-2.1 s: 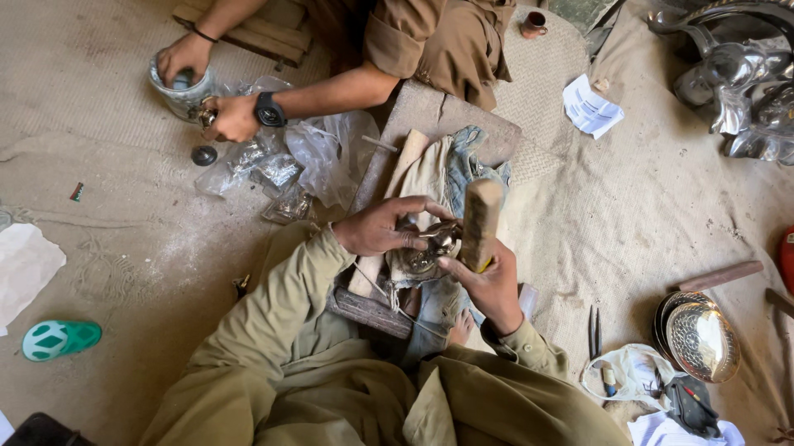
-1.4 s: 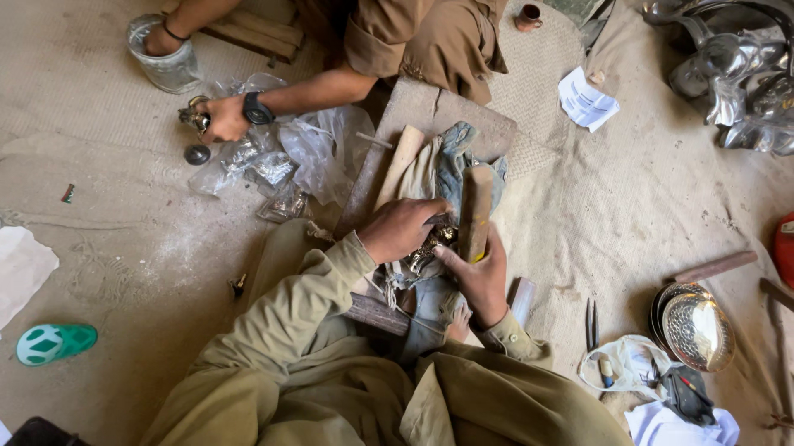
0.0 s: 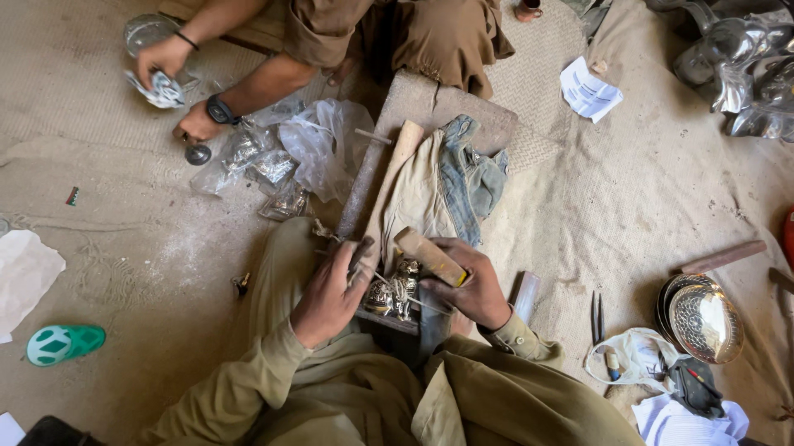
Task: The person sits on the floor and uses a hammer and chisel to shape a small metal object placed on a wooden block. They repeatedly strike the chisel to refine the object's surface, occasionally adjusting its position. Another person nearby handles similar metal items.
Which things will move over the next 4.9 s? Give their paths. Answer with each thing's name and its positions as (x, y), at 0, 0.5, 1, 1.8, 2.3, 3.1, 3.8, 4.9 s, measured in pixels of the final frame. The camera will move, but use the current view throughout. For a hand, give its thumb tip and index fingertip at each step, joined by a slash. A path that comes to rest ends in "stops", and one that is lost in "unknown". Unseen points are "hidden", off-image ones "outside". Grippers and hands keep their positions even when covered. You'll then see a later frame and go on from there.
wooden mallet stick with yellow mark: (432, 258) (490, 229) (509, 249) (514, 235) (490, 249) (486, 241) (482, 233) (480, 227)
short dark metal chisel: (360, 259) (420, 227) (440, 235) (435, 236) (433, 236) (429, 234) (427, 230) (422, 229)
left hand: (370, 270)/(367, 248) (428, 249)/(427, 229) (437, 262)/(447, 232) (429, 260)/(439, 243) (426, 261)/(436, 238) (424, 258)/(429, 242) (421, 253)/(428, 239) (416, 255)/(427, 242)
right hand: (424, 284)/(429, 262) (474, 273)/(489, 241) (500, 283)/(507, 249) (507, 282)/(517, 244) (505, 281)/(511, 252) (502, 269)/(514, 241) (504, 265)/(504, 226) (504, 253)/(504, 216)

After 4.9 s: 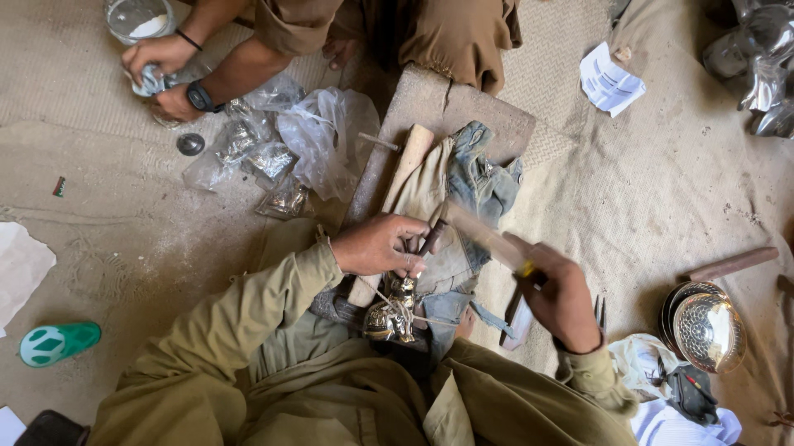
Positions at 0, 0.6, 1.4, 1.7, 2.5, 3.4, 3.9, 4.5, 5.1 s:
wooden mallet stick with yellow mark: (491, 240) (498, 226) (430, 204) (462, 209) (529, 226) (539, 239) (564, 228) (510, 180) (501, 165)
short dark metal chisel: (429, 240) (368, 238) hidden hidden (475, 220) (478, 222) (445, 195) (426, 173) (421, 171)
small shiny engraved metal vessel: (391, 312) (391, 312) (391, 264) (405, 260) (399, 269) stops
left hand: (422, 268)/(434, 254) (380, 249)/(381, 231) (374, 275)/(368, 258) (394, 282)/(377, 236) (469, 244)/(477, 209) (468, 241)/(484, 204) (443, 213)/(453, 181) (431, 208)/(430, 168) (428, 206)/(427, 165)
right hand: (515, 269)/(517, 231) (491, 267)/(497, 236) (420, 256)/(431, 230) (431, 253)/(444, 219) (517, 279)/(539, 240) (571, 281)/(583, 239) (569, 270)/(590, 233) (538, 224)/(533, 177) (532, 209)/(516, 167)

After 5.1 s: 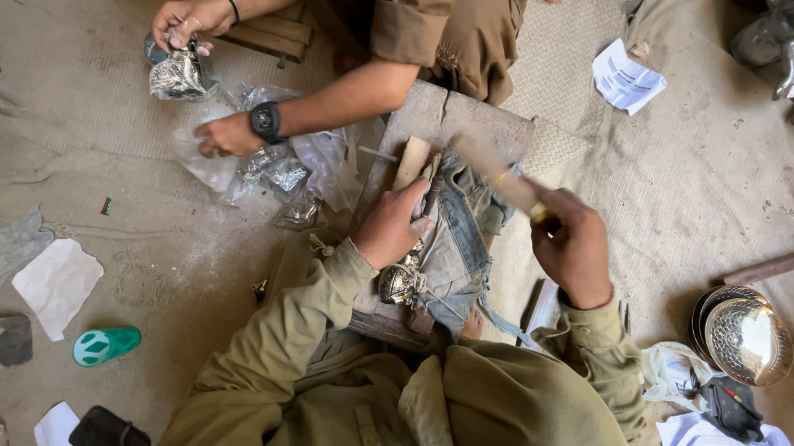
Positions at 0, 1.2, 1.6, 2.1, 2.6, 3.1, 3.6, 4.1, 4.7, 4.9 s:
wooden mallet stick with yellow mark: (502, 181) (518, 186) (497, 208) (490, 198) (404, 199) (464, 201) (467, 214) (505, 227) (560, 275) (564, 270)
short dark metal chisel: (426, 188) (435, 202) (434, 205) (418, 205) (426, 217) (434, 229) (430, 241) (414, 224) (480, 249) (485, 251)
small shiny engraved metal vessel: (401, 281) (401, 281) (401, 281) (401, 281) (413, 276) (427, 260) (428, 266) (410, 274) stops
left hand: (433, 222)/(430, 183) (434, 226)/(435, 194) (435, 228)/(440, 196) (420, 216)/(422, 193) (397, 266)/(399, 250) (414, 234)/(421, 219) (410, 254)/(420, 234) (412, 235)/(419, 211) (459, 277)/(493, 233) (455, 277)/(494, 241)
right hand: (536, 224)/(516, 183) (538, 228)/(544, 186) (537, 238)/(535, 207) (506, 240)/(510, 202) (423, 247)/(431, 213) (447, 254)/(474, 233) (462, 264)/(468, 237) (485, 276)/(498, 248) (518, 289)/(532, 276) (525, 287)/(537, 279)

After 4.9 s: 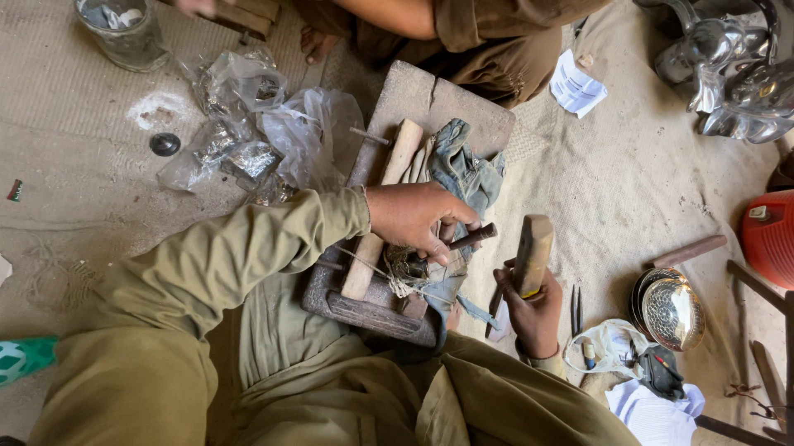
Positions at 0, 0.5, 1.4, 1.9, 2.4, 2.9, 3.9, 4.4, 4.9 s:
wooden mallet stick with yellow mark: (533, 256) (562, 261) (546, 269) (608, 264) (549, 243) (527, 247) (545, 242) (564, 244) (580, 248)
short dark metal chisel: (469, 239) (476, 250) (468, 255) (462, 249) (466, 234) (471, 239) (470, 242) stops
left hand: (441, 265)/(476, 228) (449, 271)/(467, 253) (442, 278)/(474, 252) (437, 271)/(467, 242) (452, 263)/(482, 221) (446, 270)/(480, 224) (444, 269)/(471, 252) (441, 269)/(474, 252) (436, 272)/(477, 241)
right hand: (498, 274)/(508, 266) (510, 276)/(517, 274) (527, 271)/(537, 275) (546, 267)/(548, 261) (526, 267)/(538, 261) (520, 271)/(533, 264) (521, 269)/(534, 265) (530, 266)/(541, 260) (532, 265)/(544, 259)

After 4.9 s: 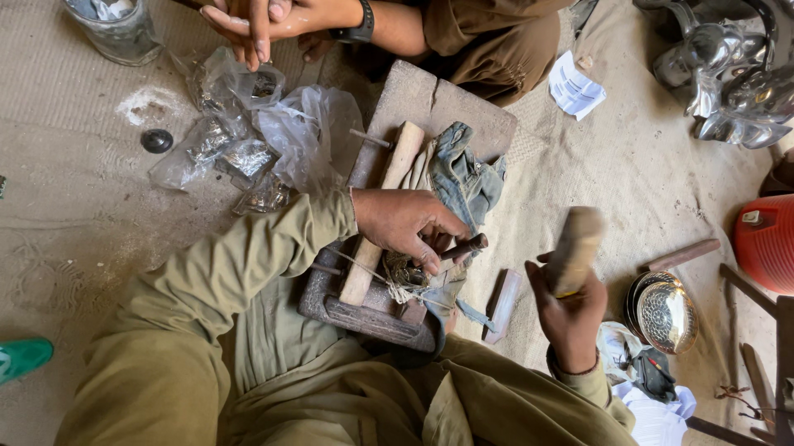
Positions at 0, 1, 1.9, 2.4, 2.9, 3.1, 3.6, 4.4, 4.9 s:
wooden mallet stick with yellow mark: (573, 253) (556, 264) (564, 272) (571, 271) (574, 267) (540, 261) (541, 245) (528, 274) (509, 255)
short dark metal chisel: (462, 249) (470, 256) (468, 262) (465, 256) (459, 252) (460, 251) (439, 239) (459, 268) (438, 254)
left hand: (432, 276)/(473, 244) (441, 277)/(480, 251) (435, 281)/(468, 259) (432, 278)/(466, 258) (430, 275)/(462, 251) (429, 275)/(459, 246) (436, 270)/(443, 222) (444, 277)/(468, 259) (443, 273)/(453, 238)
right hand: (526, 269)/(537, 263) (522, 273)/(536, 264) (532, 271)/(539, 272) (538, 268)/(545, 272) (538, 264)/(546, 262) (534, 267)/(542, 258) (530, 265)/(548, 258) (546, 281)/(550, 269) (557, 284)/(558, 264)

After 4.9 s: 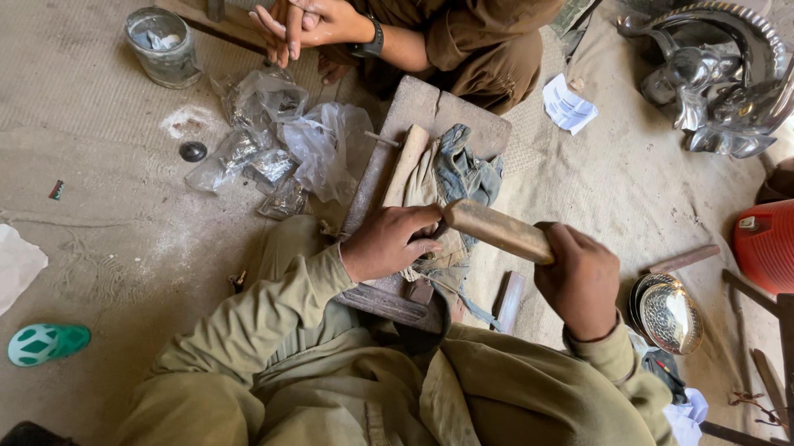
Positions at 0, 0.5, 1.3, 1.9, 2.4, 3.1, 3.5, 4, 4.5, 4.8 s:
wooden mallet stick with yellow mark: (500, 232) (523, 220) (494, 237) (528, 242) (498, 250) (488, 208) (488, 196) (476, 215) (469, 209) (461, 217)
short dark metal chisel: (437, 232) (435, 226) (433, 237) (441, 241) (440, 246) (401, 196) (423, 218) (425, 209) (438, 188) (438, 175)
small shiny engraved metal vessel: (416, 253) (416, 253) (416, 253) (416, 253) (416, 253) (406, 244) (436, 224) (432, 233) (412, 236) (412, 237)
left hand: (442, 249)/(449, 217) (441, 246)/(442, 219) (438, 255)/(442, 231) (436, 254)/(448, 238) (435, 261)/(452, 245) (410, 221)/(417, 207) (431, 234)/(426, 226) (418, 217)/(416, 204) (426, 205)/(427, 196) (436, 182)/(431, 178)
right hand: (545, 254)/(544, 234) (542, 239)/(546, 225) (533, 253)/(537, 237) (536, 258)/(539, 241) (518, 254)/(527, 249) (431, 241)/(432, 222) (448, 209)/(459, 204) (435, 242)/(446, 224) (442, 221)/(448, 216) (443, 221)/(440, 221)

